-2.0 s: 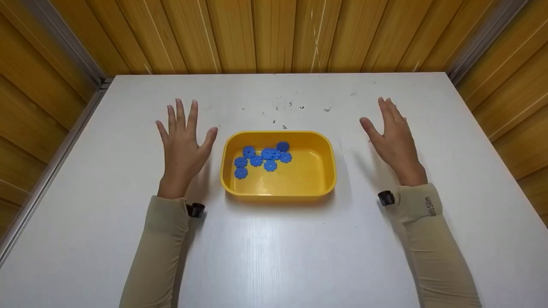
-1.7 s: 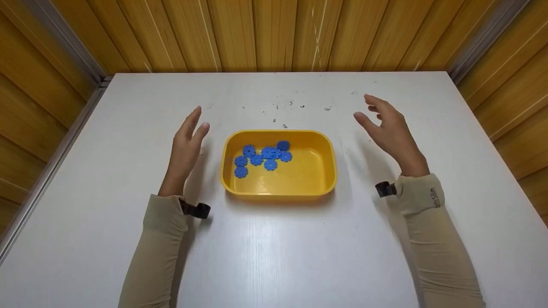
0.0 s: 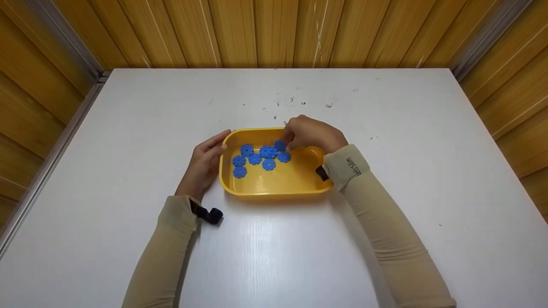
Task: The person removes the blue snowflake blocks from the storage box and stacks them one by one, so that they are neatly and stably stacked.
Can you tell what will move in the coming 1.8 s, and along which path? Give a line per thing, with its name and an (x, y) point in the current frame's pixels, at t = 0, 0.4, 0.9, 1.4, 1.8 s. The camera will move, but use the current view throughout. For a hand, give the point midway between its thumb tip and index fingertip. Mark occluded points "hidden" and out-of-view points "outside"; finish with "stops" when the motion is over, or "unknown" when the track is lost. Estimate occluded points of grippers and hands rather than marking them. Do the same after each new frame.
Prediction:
blue snowflake block: (280, 146) (281, 154) (280, 155) (280, 159) (282, 161)
right hand: (289, 150) (290, 159) (285, 159) (287, 164) (288, 164)

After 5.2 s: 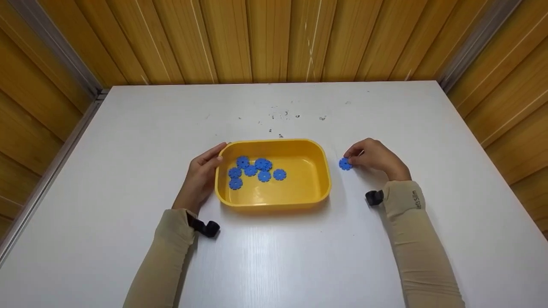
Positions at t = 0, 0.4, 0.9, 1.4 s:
right hand: (352, 163) (353, 163) (350, 156) (340, 143)

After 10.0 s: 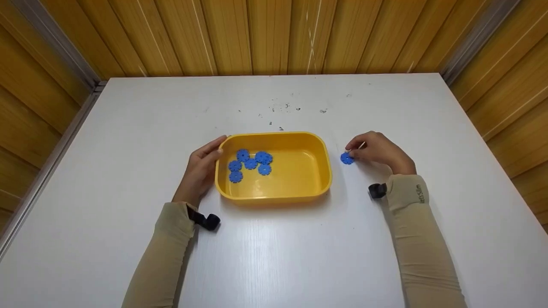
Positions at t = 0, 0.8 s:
right hand: (353, 156) (338, 140)

